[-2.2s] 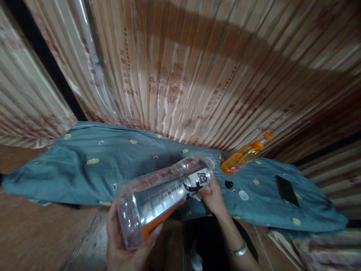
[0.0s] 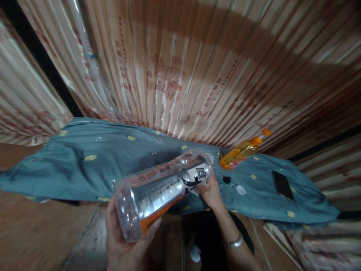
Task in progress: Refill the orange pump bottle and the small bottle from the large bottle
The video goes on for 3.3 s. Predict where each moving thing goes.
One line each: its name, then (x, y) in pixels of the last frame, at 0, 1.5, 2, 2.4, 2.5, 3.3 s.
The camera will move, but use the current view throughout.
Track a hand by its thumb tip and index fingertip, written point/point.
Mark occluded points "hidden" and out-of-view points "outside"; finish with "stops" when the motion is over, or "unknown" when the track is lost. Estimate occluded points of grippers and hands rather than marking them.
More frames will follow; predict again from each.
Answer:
right hand: (194, 180)/(203, 161) (195, 183)/(196, 173) (195, 183)/(196, 171) (195, 182)/(196, 171) (195, 182)/(196, 170) (195, 179)/(202, 163)

